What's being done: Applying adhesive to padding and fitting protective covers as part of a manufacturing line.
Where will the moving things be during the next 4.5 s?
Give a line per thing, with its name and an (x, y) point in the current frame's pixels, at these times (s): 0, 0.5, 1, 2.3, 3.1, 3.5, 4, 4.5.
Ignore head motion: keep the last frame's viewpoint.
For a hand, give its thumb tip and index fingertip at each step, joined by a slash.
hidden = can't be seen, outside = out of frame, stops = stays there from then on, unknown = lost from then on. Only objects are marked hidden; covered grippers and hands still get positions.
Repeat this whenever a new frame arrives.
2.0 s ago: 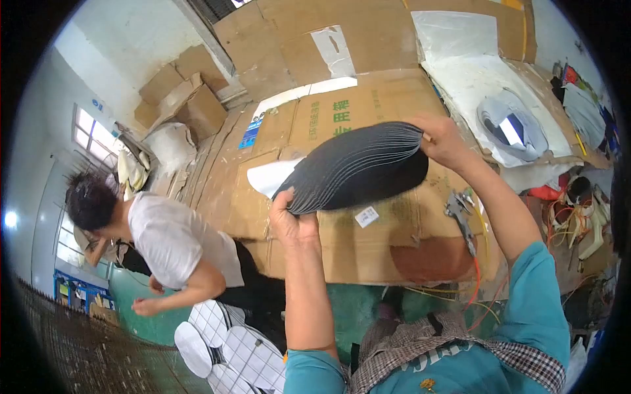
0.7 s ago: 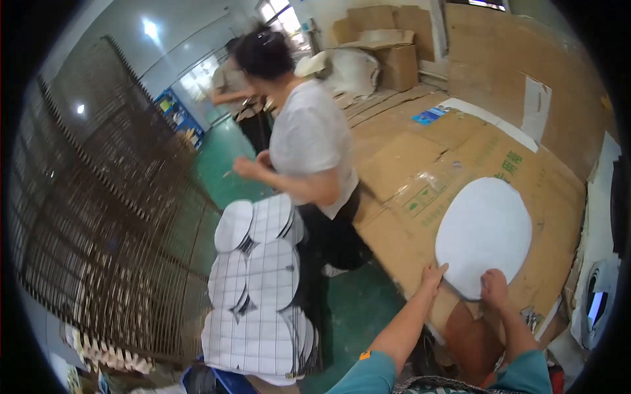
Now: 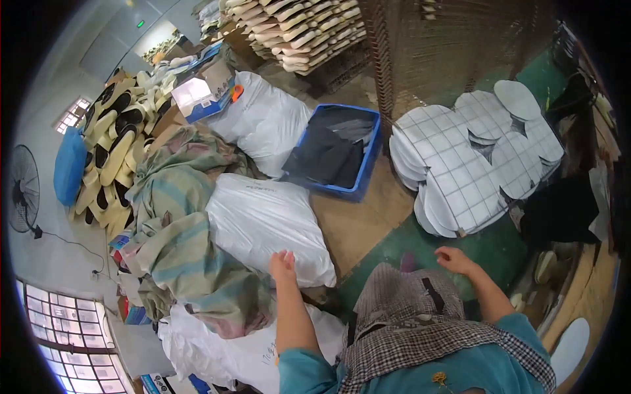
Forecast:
thick stack of white and black oval pads: (350, 130) (350, 130) (344, 132) (343, 134) (357, 153) (341, 199) (458, 271) hidden
left hand: (280, 253)/(279, 251) (310, 221)/(311, 223) (325, 179)/(323, 180) (363, 158)/(379, 146) (327, 168)/(335, 172) (320, 190)/(317, 185) (458, 257)/(458, 230) unknown
right hand: (439, 261)/(436, 253) (388, 191)/(388, 192) (359, 134)/(351, 120) (340, 125)/(345, 119) (378, 146)/(378, 152) (382, 228)/(375, 226) (451, 323)/(449, 310) unknown

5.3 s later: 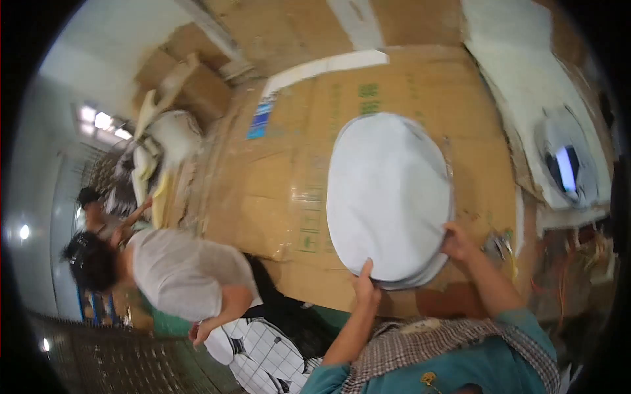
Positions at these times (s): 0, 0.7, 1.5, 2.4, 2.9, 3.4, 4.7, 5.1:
thick stack of white and black oval pads: (386, 197) (395, 205) (397, 212) (396, 211) (396, 202) (392, 225) stops
metal glue spray gun: (498, 246) (498, 246) (498, 246) (498, 246) (498, 246) (498, 246) (502, 346) (490, 391)
left hand: (368, 264)/(358, 258) (365, 268)/(375, 264) (364, 279)/(366, 281) (366, 246)/(369, 245) (356, 235)/(362, 230) (356, 273)/(354, 271) (415, 273)/(396, 255) (353, 310)/(345, 302)
right hand: (445, 226)/(433, 223) (440, 221)/(438, 220) (443, 200)/(447, 197) (443, 221)/(451, 209) (452, 240)/(436, 247) (437, 263)/(445, 250) (491, 359)/(500, 325) outside/(496, 373)

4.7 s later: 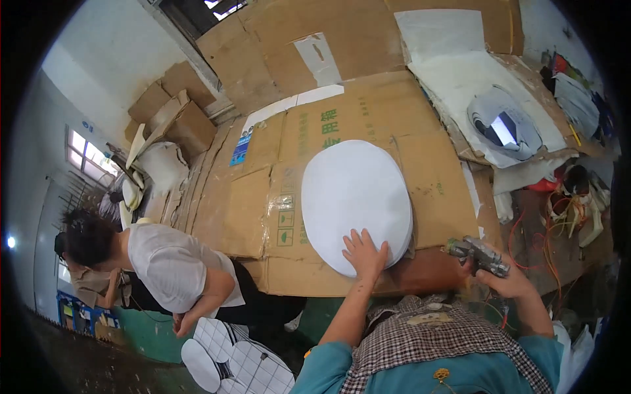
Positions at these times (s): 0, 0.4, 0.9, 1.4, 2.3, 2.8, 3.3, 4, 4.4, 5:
metal glue spray gun: (480, 256) (486, 304) (502, 329) (491, 356) (528, 262) (531, 232) (512, 251) (522, 275) (511, 287) (508, 318)
white oval fabric sheet: hidden hidden hidden (348, 231) (373, 205) (370, 202) (354, 211) (235, 326) (239, 323) (209, 340)
left hand: (384, 245)/(363, 231) (333, 294)/(324, 287) (322, 309)/(315, 306) (321, 301)/(318, 298) (332, 255)/(326, 257) (330, 251)/(328, 253) (348, 257)/(340, 252) (188, 299)/(193, 280) (192, 328)/(193, 308) (221, 317)/(214, 312)
right hand: (476, 275)/(471, 243) (483, 317)/(487, 280) (494, 338)/(504, 299) (489, 365)/(497, 328) (524, 285)/(519, 252) (527, 257)/(522, 226) (508, 274)/(503, 248) (517, 292)/(520, 258) (504, 302)/(508, 273) (505, 331)/(510, 291)

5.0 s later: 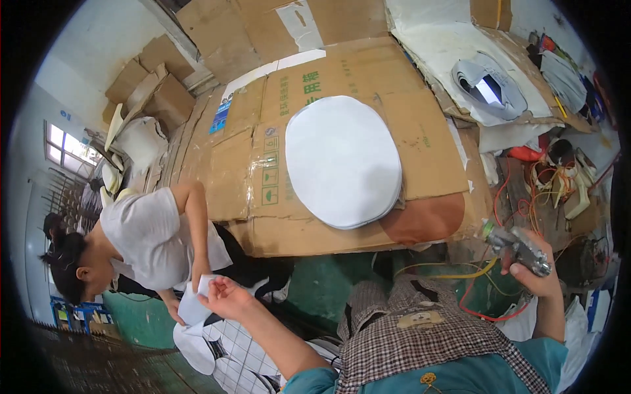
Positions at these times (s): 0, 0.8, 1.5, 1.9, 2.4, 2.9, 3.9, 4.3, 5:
metal glue spray gun: (519, 248) (525, 238) (510, 202) (518, 216) (524, 225) (522, 217) (534, 217) (523, 223) (523, 203)
white oval fabric sheet: (342, 162) (347, 158) (346, 153) (333, 172) (247, 267) (198, 236) hidden hidden hidden
white oval fabric sheet: hidden hidden hidden hidden (345, 158) (345, 158) (347, 159) (347, 157) (335, 166)
left hand: (209, 285)/(201, 281) (322, 216)/(315, 215) (330, 206)/(324, 207) (270, 209)/(270, 193) (198, 280)/(199, 256) (173, 312)/(170, 296) (324, 218)/(314, 215) (322, 213)/(320, 216) (284, 201)/(278, 188)
right hand: (515, 267)/(513, 227) (522, 256)/(518, 222) (506, 221)/(503, 202) (518, 233)/(508, 201) (521, 242)/(518, 208) (516, 235)/(515, 215) (532, 235)/(527, 203) (522, 242)/(516, 210) (526, 220)/(516, 199)

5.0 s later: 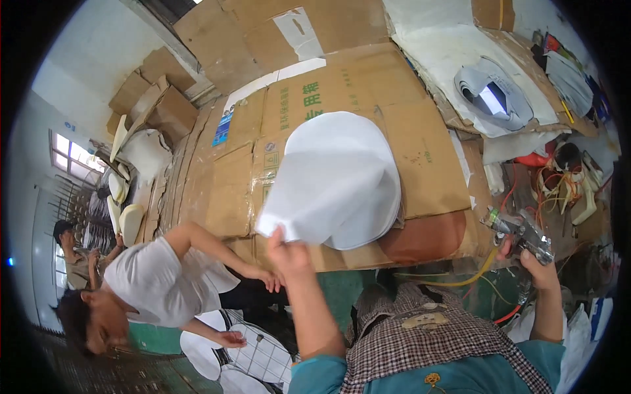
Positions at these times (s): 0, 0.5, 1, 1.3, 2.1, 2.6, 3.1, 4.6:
metal glue spray gun: (521, 233) (528, 254) (508, 256) (516, 281) (522, 245) (522, 217) (525, 195) (498, 294)
white oval fabric sheet: (325, 197) (235, 284) (187, 241) (194, 341) hidden hidden hidden hidden
white oval fabric sheet: hidden (340, 185) (340, 185) (340, 185) (346, 177) (345, 175) (341, 175) (200, 349)
left hand: (279, 227)/(274, 213) (195, 307)/(191, 284) (178, 327)/(171, 307) (200, 331)/(200, 311) (327, 235)/(311, 236) (322, 239)/(320, 240) (339, 238)/(323, 239) (236, 286)/(232, 278)
right hand: (522, 253)/(514, 228) (520, 273)/(519, 238) (495, 272)/(495, 235) (509, 296)/(510, 257) (519, 271)/(510, 237) (529, 237)/(514, 208) (529, 211)/(518, 188) (495, 315)/(492, 277)

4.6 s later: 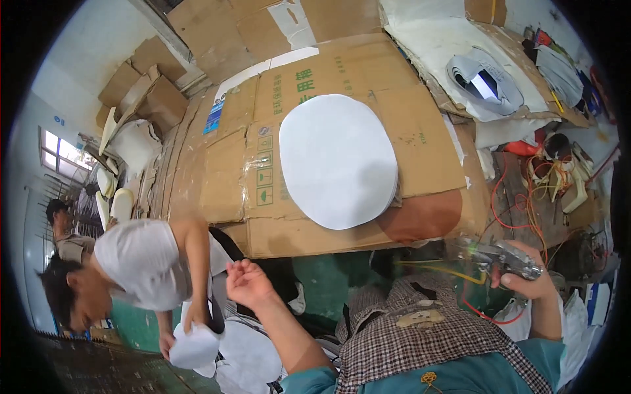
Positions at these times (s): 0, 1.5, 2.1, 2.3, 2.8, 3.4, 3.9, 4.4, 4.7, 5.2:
metal glue spray gun: (506, 258) (523, 218) (510, 186) (521, 193) (531, 209) (524, 212) (535, 247) (533, 221) (535, 229) (531, 201)
white oval fabric sheet: (338, 162) (342, 155) (339, 155) (322, 180) (233, 275) (173, 313) hidden hidden hidden hidden
left hand: (232, 270)/(228, 262) (320, 215)/(314, 217) (332, 212)/(316, 205) (268, 215)/(265, 203) (168, 287)/(168, 265) (209, 298)/(213, 281) (313, 224)/(308, 223) (322, 219)/(317, 223) (320, 216)/(317, 218) (336, 214)/(327, 214)
right hand: (505, 279)/(498, 243) (525, 235)/(515, 203) (510, 205)/(501, 180) (524, 210)/(512, 183) (528, 224)/(523, 198) (520, 229)/(518, 210) (532, 268)/(526, 231) (532, 242)/(526, 211) (534, 250)/(528, 217) (533, 225)/(526, 191)

